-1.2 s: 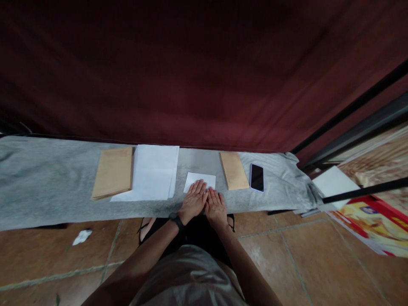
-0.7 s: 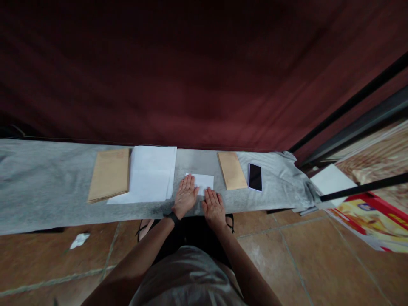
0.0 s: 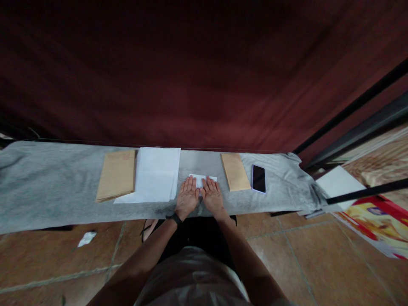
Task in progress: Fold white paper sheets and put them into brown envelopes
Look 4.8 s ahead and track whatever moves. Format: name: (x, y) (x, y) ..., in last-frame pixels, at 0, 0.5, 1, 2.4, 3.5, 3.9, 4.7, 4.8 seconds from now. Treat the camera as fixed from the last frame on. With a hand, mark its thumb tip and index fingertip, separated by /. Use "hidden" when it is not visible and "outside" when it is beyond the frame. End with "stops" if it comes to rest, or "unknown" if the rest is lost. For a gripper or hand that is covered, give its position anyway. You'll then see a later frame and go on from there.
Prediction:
left hand: (197, 191)/(195, 179) (199, 189)/(194, 178) (199, 205)/(194, 191) (198, 188)/(197, 177) (196, 190)/(193, 179) (196, 190)/(193, 179) (194, 193)/(194, 186) (195, 194)/(195, 187)
right hand: (202, 190)/(203, 180) (209, 189)/(212, 179) (209, 189)/(212, 179) (204, 205)/(205, 193) (207, 188)/(208, 178) (212, 190)/(215, 180) (209, 198)/(208, 189) (209, 198)/(208, 188)

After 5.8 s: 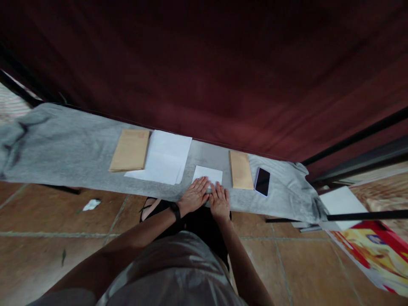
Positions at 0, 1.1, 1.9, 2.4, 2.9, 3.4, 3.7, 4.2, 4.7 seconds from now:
left hand: (208, 195)/(210, 183) (203, 186)/(204, 175) (203, 179)/(203, 169) (207, 189)/(207, 178) (201, 188)/(199, 176) (204, 198)/(204, 186) (198, 196)/(201, 185) (201, 192)/(202, 180) (207, 179)/(205, 169)
right hand: (211, 196)/(212, 186) (212, 193)/(213, 184) (210, 180)/(213, 172) (211, 181)/(215, 172) (211, 181)/(215, 172) (211, 182)/(214, 173) (205, 193)/(207, 183) (209, 196)/(212, 185) (209, 196)/(212, 185)

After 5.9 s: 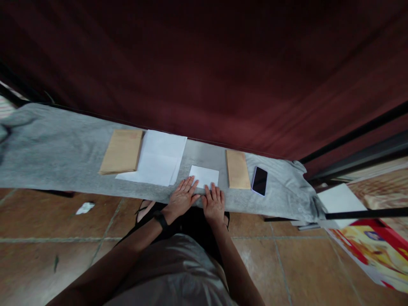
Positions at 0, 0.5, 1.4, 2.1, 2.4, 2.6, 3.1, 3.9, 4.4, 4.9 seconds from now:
left hand: (198, 196)/(198, 182) (196, 196)/(195, 182) (204, 194)/(202, 181) (205, 194)/(205, 180) (204, 187)/(203, 175) (202, 182)/(201, 170) (199, 182)/(198, 170) (198, 182)/(198, 170) (207, 182)/(208, 172) (201, 179)/(199, 168)
right hand: (204, 198)/(206, 187) (209, 194)/(214, 184) (205, 186)/(207, 176) (206, 187)/(207, 176) (206, 186)/(208, 176) (205, 185)/(208, 175) (204, 181)/(206, 174) (206, 183)/(210, 173) stops

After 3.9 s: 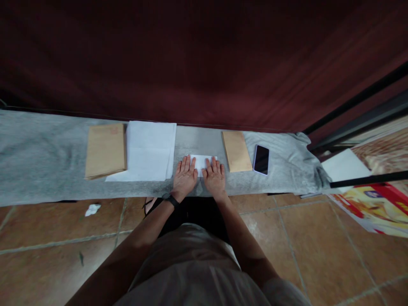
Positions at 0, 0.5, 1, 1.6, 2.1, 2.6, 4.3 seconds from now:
left hand: (195, 171)/(194, 159) (205, 170)/(204, 159) (197, 168)/(194, 157) (198, 169)/(192, 157) (197, 169)/(192, 157) (197, 169)/(192, 157) (229, 211)/(232, 195)
right hand: (204, 171)/(207, 160) (206, 171)/(207, 160) (203, 170)/(207, 160) (204, 171)/(207, 160) (209, 170)/(211, 160) (199, 179)/(199, 170) unknown

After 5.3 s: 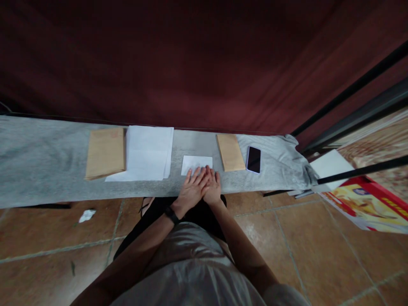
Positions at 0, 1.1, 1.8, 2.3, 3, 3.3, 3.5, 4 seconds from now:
left hand: (207, 187)/(211, 176) (193, 180)/(197, 169) (192, 176)/(189, 164) (199, 169)/(197, 160) (195, 168)/(193, 158) (195, 168)/(192, 158) (195, 167)/(190, 157) (192, 168)/(187, 157)
right hand: (201, 182)/(202, 169) (197, 174)/(198, 166) (203, 174)/(206, 164) (202, 174)/(206, 164) (198, 167)/(199, 158) (203, 167)/(205, 158) stops

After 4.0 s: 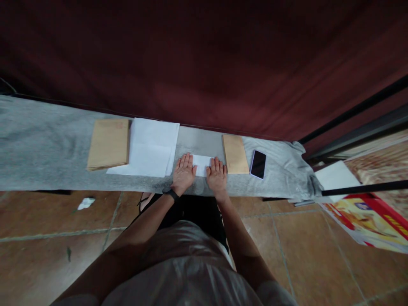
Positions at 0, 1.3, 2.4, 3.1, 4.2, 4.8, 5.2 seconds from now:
folded white paper sheet: (201, 166) (200, 166) (200, 166) (201, 166) (202, 168) (204, 174) (203, 170)
left hand: (195, 167)/(191, 156) (202, 184)/(204, 172) (202, 184)/(202, 170) (193, 179)/(187, 166) (190, 173)/(191, 165) (192, 170)/(190, 173) (192, 167)/(190, 169)
right hand: (209, 168)/(212, 159) (208, 169)/(212, 160) (206, 182)/(209, 171) (208, 184)/(212, 172) (213, 181)/(213, 170) (217, 169)/(219, 162) (217, 168)/(221, 157)

